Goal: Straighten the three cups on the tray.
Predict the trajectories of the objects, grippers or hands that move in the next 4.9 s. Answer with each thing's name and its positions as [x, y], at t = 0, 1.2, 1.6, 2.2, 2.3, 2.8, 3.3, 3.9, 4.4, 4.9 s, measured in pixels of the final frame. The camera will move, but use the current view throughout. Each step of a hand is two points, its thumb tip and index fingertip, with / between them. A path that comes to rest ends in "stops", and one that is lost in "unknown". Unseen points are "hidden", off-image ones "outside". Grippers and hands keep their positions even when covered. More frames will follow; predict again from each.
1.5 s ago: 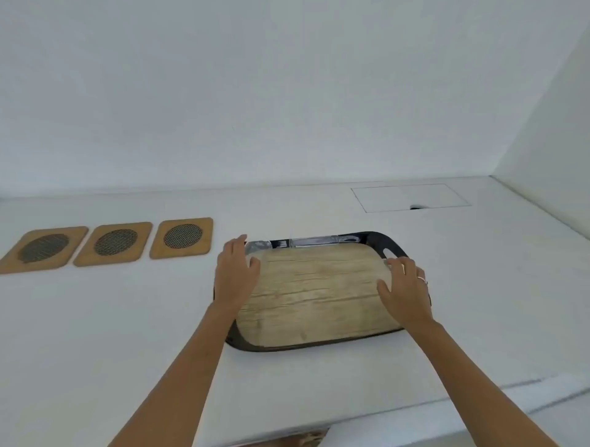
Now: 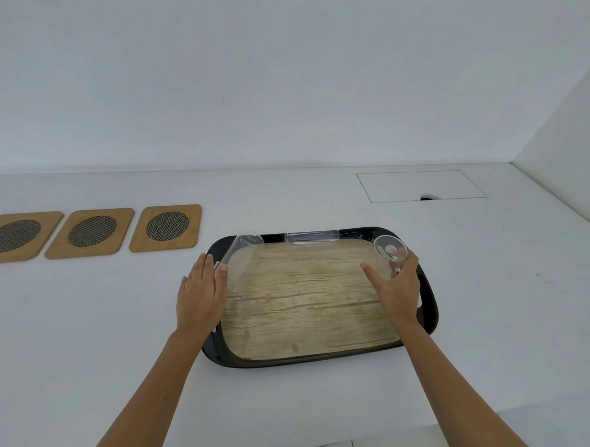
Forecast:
clear glass cup: [313, 238] [309, 240] [317, 244] [322, 250] [323, 258] stops
clear glass cup: [238, 255] [238, 255] [238, 255] [238, 255] [238, 255] [243, 251] [248, 249] [253, 260] stops
left hand: [223, 267]/[208, 256] [181, 300]/[177, 285] [184, 304]/[178, 286] [167, 274]/[165, 262] [178, 252]/[178, 242] [257, 258]/[236, 243] [262, 258]/[244, 245] [271, 279]/[249, 252] [275, 285]/[249, 256] [218, 278]/[206, 256]
right hand: [361, 264]/[395, 250] [317, 257]/[318, 234] [302, 268]/[326, 253] [294, 276]/[325, 256] [295, 279]/[325, 259] [321, 300]/[343, 275] [336, 315]/[340, 295] [338, 313]/[341, 292] [337, 313]/[341, 295] [377, 284]/[392, 269]

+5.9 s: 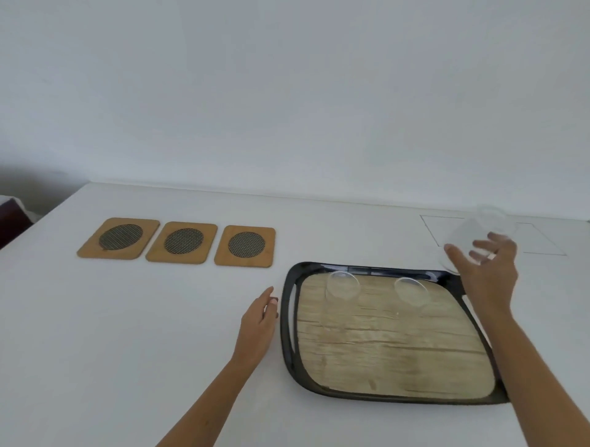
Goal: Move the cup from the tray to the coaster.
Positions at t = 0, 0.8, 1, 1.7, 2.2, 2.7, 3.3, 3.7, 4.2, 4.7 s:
clear glass cup: [476, 241] [253, 220] [248, 227] stops
clear glass cup: [408, 299] [408, 299] [408, 299] [408, 299] [408, 299] [408, 299] [418, 294] [383, 233] [196, 209] [175, 221]
left hand: [274, 303]/[273, 288] [226, 290]/[224, 276] [226, 288]/[224, 275] [224, 285]/[222, 265] [235, 309]/[229, 299] [232, 342]/[230, 319] [226, 345]/[227, 326] [191, 326]/[200, 310] [147, 289]/[156, 275] [150, 289]/[158, 273]
right hand: [449, 243]/[487, 235] [231, 227]/[258, 215] [229, 232]/[248, 224] [226, 236]/[269, 216] [321, 226]/[340, 212] [382, 295]/[428, 278] [392, 299]/[426, 295] [346, 232]/[388, 223] [172, 215]/[205, 202] [153, 226]/[185, 216]

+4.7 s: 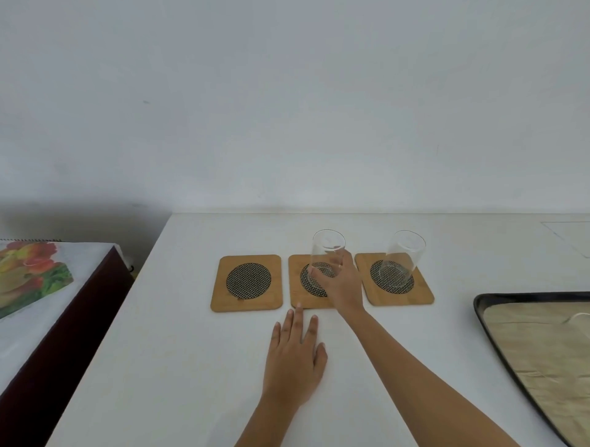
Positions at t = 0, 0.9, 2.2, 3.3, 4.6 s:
clear glass cup: [577, 332] [577, 332] outside [252, 312] [246, 260]
left hand: [318, 347]/[311, 323] [323, 342]/[312, 324] [359, 394]/[338, 370] [267, 332]/[249, 302] [261, 268]/[243, 248]
right hand: [307, 269]/[330, 251] [372, 274]/[403, 240] [569, 335]/outside [239, 352]/[262, 311] [263, 344]/[276, 328]

